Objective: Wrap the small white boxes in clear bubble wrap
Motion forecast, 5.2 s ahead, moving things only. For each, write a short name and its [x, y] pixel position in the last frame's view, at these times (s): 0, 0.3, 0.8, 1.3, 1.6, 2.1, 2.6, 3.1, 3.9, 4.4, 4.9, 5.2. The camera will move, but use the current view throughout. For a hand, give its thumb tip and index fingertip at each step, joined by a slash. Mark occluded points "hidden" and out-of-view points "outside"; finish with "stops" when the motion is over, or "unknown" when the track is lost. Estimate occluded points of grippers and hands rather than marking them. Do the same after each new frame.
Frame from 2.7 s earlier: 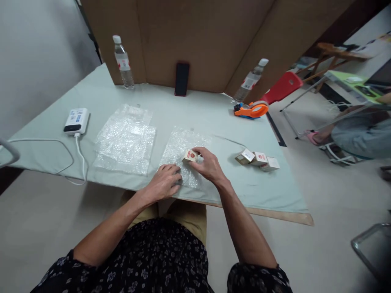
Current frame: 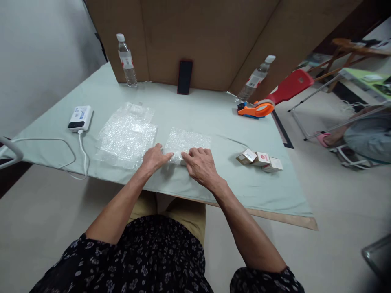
small white box: [186, 158] [186, 157] [187, 156] [192, 161] [193, 162] [193, 162] [190, 162] [189, 159] [191, 160] stops
clear bubble wrap sheet: [188, 146] [188, 147] [193, 148] [198, 152] [195, 151] [194, 150] [193, 150] [191, 148] [193, 149] [193, 150] [192, 157] [193, 162]
left hand: [171, 153]/[163, 151] [172, 152]/[166, 154] [183, 149]/[181, 151] [188, 157]/[190, 158] [189, 159]/[190, 160] [189, 162]/[191, 159] [188, 161]/[192, 155] [188, 159]/[190, 150] [189, 160]/[191, 158] [188, 160]/[190, 160] [187, 159]/[183, 147] [184, 161]/[187, 156]
right hand: [188, 160]/[184, 158] [188, 161]/[184, 157] [189, 161]/[187, 158] [212, 161]/[216, 155] [201, 160]/[212, 154] [197, 155]/[199, 159] [192, 161]/[186, 157] [192, 163]/[185, 157] [195, 152]/[192, 152] [187, 140]/[191, 142] [191, 153]/[190, 155] [190, 166]/[187, 157]

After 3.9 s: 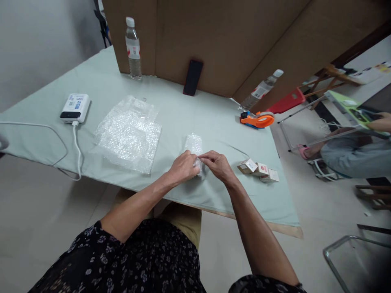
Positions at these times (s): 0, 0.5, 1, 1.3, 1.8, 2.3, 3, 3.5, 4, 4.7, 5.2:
small white box: [195, 167] [196, 167] [198, 170] [198, 171] [196, 173] [195, 175] [193, 177] [194, 175] [192, 175] [195, 173] [245, 147]
clear bubble wrap sheet: [194, 153] [196, 153] [199, 163] [199, 169] [198, 169] [197, 171] [194, 173] [194, 173] [193, 174] [195, 173] [244, 146]
left hand: [195, 166]/[196, 164] [194, 166]/[195, 166] [192, 165]/[189, 152] [188, 167]/[193, 162] [197, 171]/[197, 163] [197, 173]/[197, 164] [196, 173]/[197, 166] [193, 167]/[194, 162] [190, 168]/[192, 164] [190, 167]/[189, 157] [180, 184]/[186, 181]
right hand: [201, 158]/[197, 158] [194, 146]/[197, 148] [199, 161]/[197, 162] [197, 174]/[194, 164] [196, 166]/[195, 166] [194, 175]/[195, 166] [199, 161]/[198, 162] [197, 167]/[195, 169] [193, 168]/[189, 167] [190, 177]/[190, 168] [239, 147]/[242, 142]

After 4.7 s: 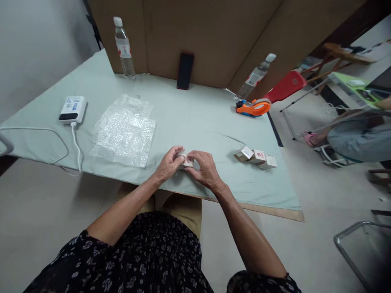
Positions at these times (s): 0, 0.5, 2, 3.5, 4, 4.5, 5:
small white box: [188, 161] [238, 134] stops
small white box: [244, 154] [244, 154] [244, 154] [194, 155] [188, 155] stops
clear bubble wrap sheet: [188, 161] [237, 134] stops
clear bubble wrap sheet: [123, 140] [123, 140] [186, 152] [184, 157] [184, 157] [183, 156] [185, 147]
left hand: [183, 157]/[183, 149] [175, 175]/[181, 171] [181, 172]/[185, 175] [177, 177]/[181, 178] [177, 177]/[181, 179] [178, 176]/[180, 178] [180, 159]/[183, 161]
right hand: [185, 167]/[184, 159] [233, 136]/[236, 131] [212, 179]/[203, 171] [189, 159]/[198, 148] [190, 159]/[189, 151] [186, 160]/[188, 153] [192, 155]/[191, 149]

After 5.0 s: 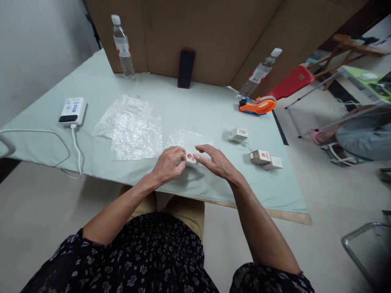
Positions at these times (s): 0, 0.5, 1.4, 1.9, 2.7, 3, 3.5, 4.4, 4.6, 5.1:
small white box: [191, 159] [192, 158] [188, 163] [188, 163] [191, 162] [191, 163] [194, 165] stops
clear bubble wrap sheet: [188, 148] [188, 147] [188, 151] [186, 152] [192, 152] [196, 151] [197, 150] [194, 152] stops
left hand: [182, 161]/[185, 163] [185, 155]/[187, 157] [185, 159]/[186, 161] [165, 161]/[164, 156] [174, 158]/[168, 162] [184, 159]/[182, 160] [186, 163]/[190, 166] [186, 165]/[190, 167] [187, 164]/[191, 167] [187, 166]/[194, 162]
right hand: [194, 156]/[193, 151] [195, 157]/[196, 160] [193, 174]/[188, 166] [190, 167]/[186, 163] [192, 166]/[185, 163] [194, 168]/[185, 164] [200, 171]/[190, 168] [200, 161]/[202, 155] [197, 159]/[196, 159] [198, 167]/[190, 159]

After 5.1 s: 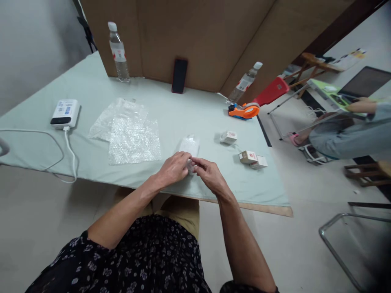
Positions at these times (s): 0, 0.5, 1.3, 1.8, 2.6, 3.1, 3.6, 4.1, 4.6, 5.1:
clear bubble wrap sheet: [189, 152] [188, 150] [190, 154] [190, 158] [189, 163] [189, 165] [187, 165] stops
left hand: [184, 166]/[190, 162] [187, 162]/[185, 160] [188, 163]/[192, 158] [186, 162]/[183, 153] [178, 172]/[187, 155] [190, 172]/[191, 161] [190, 166]/[190, 161] [186, 163]/[189, 156] [186, 162]/[187, 157] [188, 161]/[187, 155]
right hand: [194, 166]/[186, 159] [193, 165]/[186, 161] [188, 146]/[194, 148] [193, 149]/[190, 151] [191, 166]/[189, 158] [195, 157]/[192, 159] [191, 158]/[189, 161] [190, 155]/[188, 158] [189, 162]/[185, 161] [190, 170]/[186, 158]

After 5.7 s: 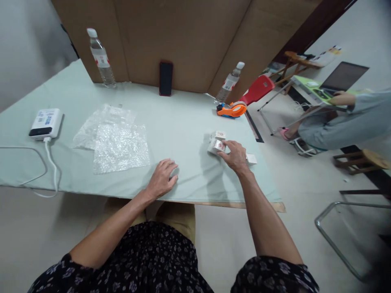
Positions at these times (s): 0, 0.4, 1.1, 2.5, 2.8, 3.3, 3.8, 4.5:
small white box: [236, 156] [236, 156] [236, 156] [213, 162] [174, 157] [168, 157] [168, 159] [167, 161]
clear bubble wrap sheet: [122, 148] [122, 148] [122, 148] [166, 159] [165, 161] [165, 161] [164, 158] [165, 153]
left hand: [175, 176]/[179, 168] [175, 176]/[179, 170] [154, 172]/[157, 162] [163, 184]/[163, 174] [162, 187]/[163, 175] [158, 185]/[162, 174] [155, 178]/[159, 179] [158, 170]/[160, 172]
right hand: [219, 151]/[220, 142] [219, 151]/[220, 142] [222, 156]/[227, 145] [214, 168]/[217, 160] [173, 160]/[173, 151] [171, 162]/[168, 152] [170, 164]/[166, 154] [168, 166]/[166, 155]

